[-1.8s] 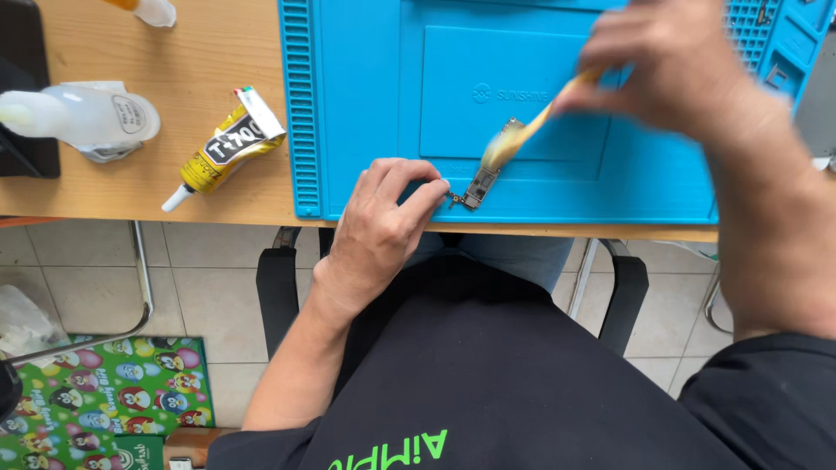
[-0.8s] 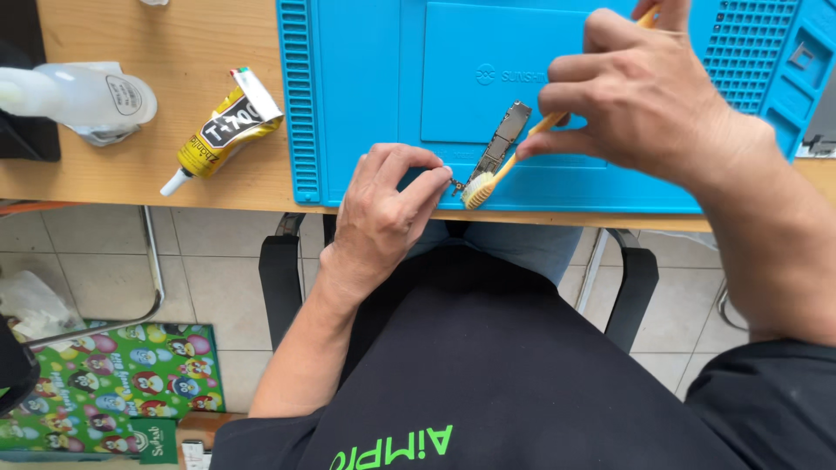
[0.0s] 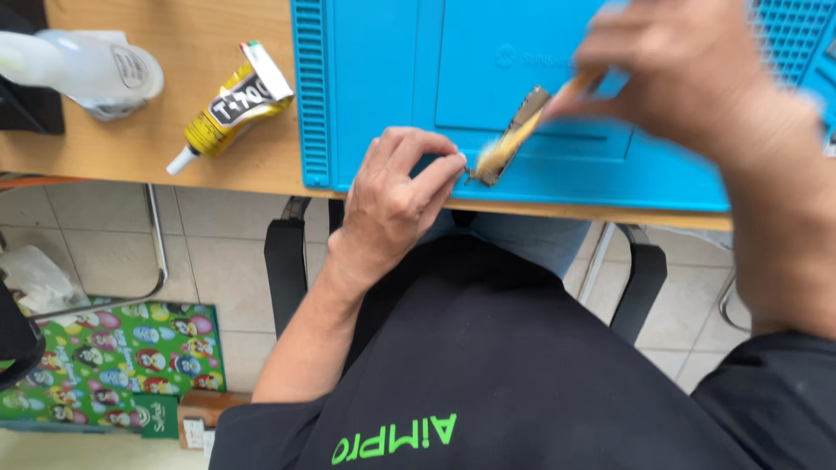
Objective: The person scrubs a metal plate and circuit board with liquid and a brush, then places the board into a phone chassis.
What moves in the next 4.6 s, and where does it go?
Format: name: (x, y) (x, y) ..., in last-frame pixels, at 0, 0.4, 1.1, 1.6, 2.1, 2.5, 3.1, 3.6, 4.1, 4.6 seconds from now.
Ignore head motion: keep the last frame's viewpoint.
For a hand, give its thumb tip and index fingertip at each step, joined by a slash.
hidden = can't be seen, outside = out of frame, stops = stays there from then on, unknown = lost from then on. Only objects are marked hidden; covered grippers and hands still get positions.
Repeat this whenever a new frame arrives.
orange toothbrush: (555, 102) (542, 110) (601, 94) (612, 49) (589, 74) (599, 59) (608, 45) outside (782, 91) (572, 82)
phone circuit board: (511, 138) (510, 144) (518, 137) (516, 140) (518, 141) (518, 140) (518, 144) (526, 135) outside outside
precision screwdriver: hidden hidden hidden hidden hidden hidden outside outside outside (418, 7)
left hand: (465, 176)/(460, 174) (436, 167)/(448, 147) (507, 201)/(491, 160) (499, 192)/(493, 159) (497, 198)/(493, 162) (498, 194)/(478, 172) (502, 199)/(478, 166) (501, 193)/(482, 179) (405, 54)/(380, 10) outside
right hand: (543, 137)/(599, 92) (526, 140)/(574, 99) (581, 125)/(624, 91) (622, 52)/(658, 24) (564, 107)/(618, 72) (572, 110)/(625, 66) (580, 95)/(625, 57) (823, 6)/outside (773, 142)/(786, 101) (584, 148)/(564, 114)

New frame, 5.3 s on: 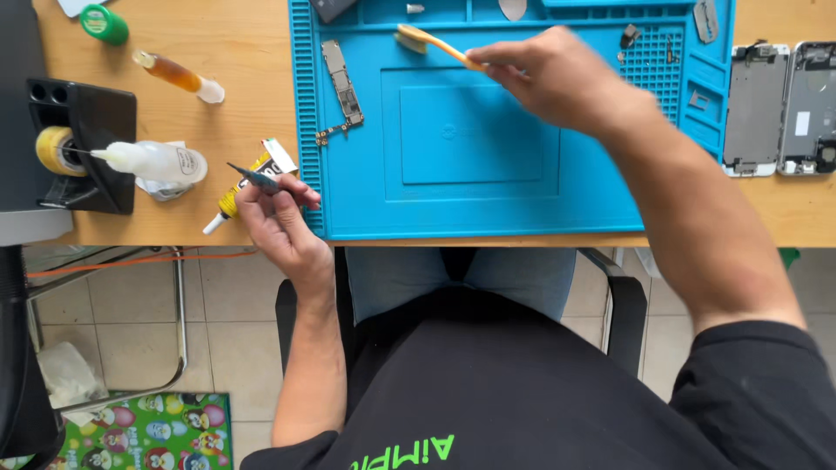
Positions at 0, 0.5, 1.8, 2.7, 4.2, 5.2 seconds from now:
orange toothbrush: (470, 61) (593, 103) (555, 240) (477, 235) (420, 210) (573, 135)
precision screwdriver: (261, 181) (261, 175) (268, 161) (267, 149) (185, 189) (432, 186)
left hand: (277, 198)/(279, 189) (280, 193)/(281, 186) (286, 187)/(286, 175) (282, 186)/(286, 173) (245, 211)/(241, 193) (357, 102)/(322, 47)
right hand: (485, 101)/(453, 102) (600, 174)/(559, 162) (579, 277)/(563, 254) (527, 226)/(505, 222) (454, 238)/(421, 227) (593, 167)/(595, 142)

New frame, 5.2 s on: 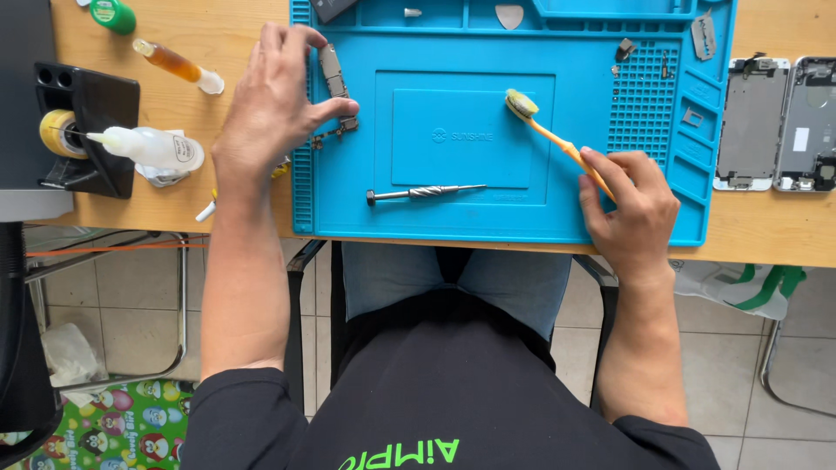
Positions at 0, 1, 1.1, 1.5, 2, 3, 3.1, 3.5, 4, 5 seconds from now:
phone circuit board: (336, 84) (549, 381) (558, 383) (571, 364) outside outside outside hidden hidden (431, 150)
left hand: (356, 106)/(324, 52) (493, 385)/(501, 382) (508, 388)/(507, 372) (532, 403)/(525, 356) outside outside outside outside outside (419, 164)/(430, 136)
right hand: (586, 181)/(588, 156) (608, 368)/(631, 405) (612, 387)/(641, 408) (652, 381)/(635, 364) outside outside outside outside (602, 349)/(609, 305) (574, 185)/(579, 161)

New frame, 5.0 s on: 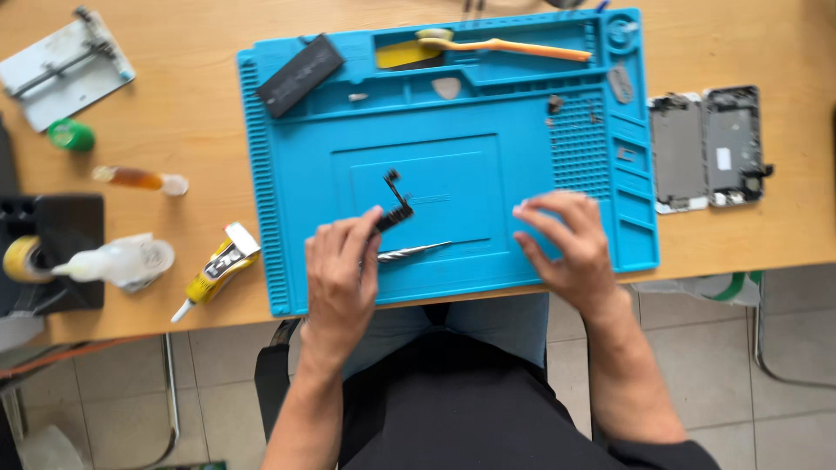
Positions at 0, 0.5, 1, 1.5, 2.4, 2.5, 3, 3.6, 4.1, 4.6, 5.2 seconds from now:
phone circuit board: (387, 222) (385, 196) stops
precision screwdriver: (396, 253) (396, 253) (398, 253) (335, 213) (294, 206) (298, 200) stops
open phone chassis: (734, 146) (734, 146) (748, 141) (477, 211) (450, 239) (448, 235) (449, 236) (448, 234) (451, 234) stops
small white sticker: (724, 158) (724, 158) (742, 157) (487, 223) (460, 245) (458, 242) (460, 243) hidden hidden hidden hidden
left hand: (376, 243)/(382, 217) (382, 256)/(367, 228) (407, 262)/(387, 233) (327, 237)/(326, 227) (375, 218)/(368, 194) (394, 229)/(391, 205) (455, 279)/(454, 255) (480, 253)/(474, 253) (469, 247)/(467, 250) (461, 242)/(466, 247) (470, 236)/(472, 240)
right hand: (522, 233)/(522, 214) (724, 198)/(801, 170) (760, 189)/(811, 167) (533, 233)/(526, 184) (488, 265)/(486, 211) (491, 258)/(491, 215) (486, 261)/(484, 227) (489, 263)/(486, 222) (492, 263)/(490, 224) (493, 264)/(489, 226) (523, 252)/(528, 214)

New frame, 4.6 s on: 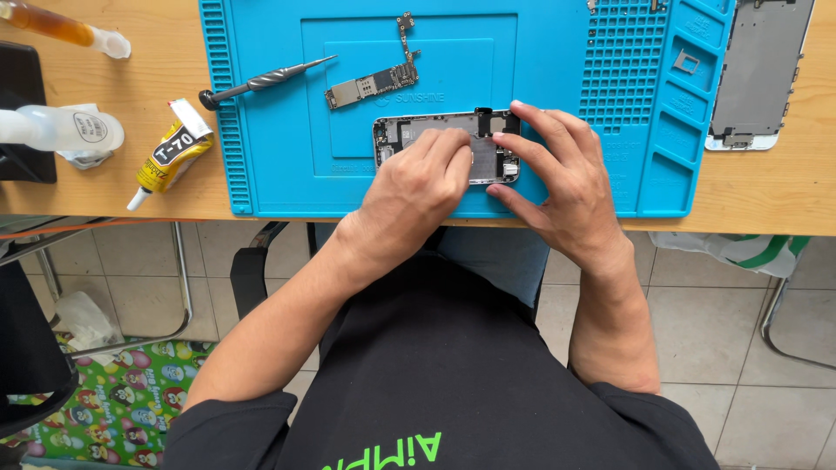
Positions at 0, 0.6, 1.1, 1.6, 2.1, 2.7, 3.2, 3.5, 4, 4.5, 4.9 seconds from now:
black phone battery: outside outside outside outside outside outside outside outside outside (423, 110) (454, 151)
left hand: (455, 157)/(461, 164) (469, 150)/(471, 156) (463, 162)/(456, 134) (472, 157)/(462, 160) (150, 247)/(156, 244) (302, 198)/(306, 199) (319, 224)/(321, 219) (222, 268)/(232, 257) (231, 16)/outside (400, 128)/(407, 102) (449, 177)/(453, 152)
right hand: (492, 189)/(494, 140) (528, 178)/(544, 128) (547, 175)/(559, 131) (521, 179)/(528, 145) (539, 169)/(547, 143) (476, 184)/(499, 120) (469, 185)/(492, 111) (473, 186)/(492, 119) (515, 165)/(525, 125) (544, 151)/(551, 119) (550, 149)/(552, 119)

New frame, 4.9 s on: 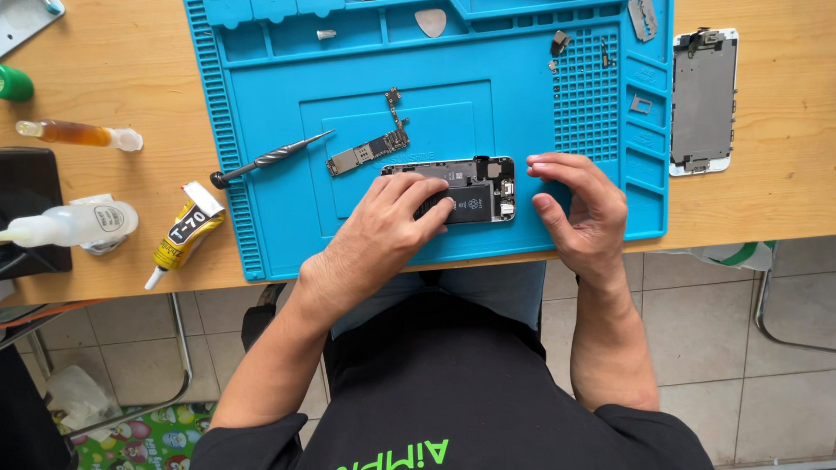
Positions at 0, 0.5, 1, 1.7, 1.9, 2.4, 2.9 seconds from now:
left hand: (449, 230)/(450, 208) (450, 227)/(454, 207) (445, 221)/(458, 208) (446, 220)/(456, 209) (446, 220)/(457, 206) (396, 207)/(408, 188) (395, 205)/(409, 198)
right hand: (537, 200)/(535, 174) (533, 201)/(529, 178) (523, 205)/(516, 188) (495, 224)/(479, 216) (494, 224)/(479, 216) (484, 236)/(472, 219) (481, 235)/(471, 220)

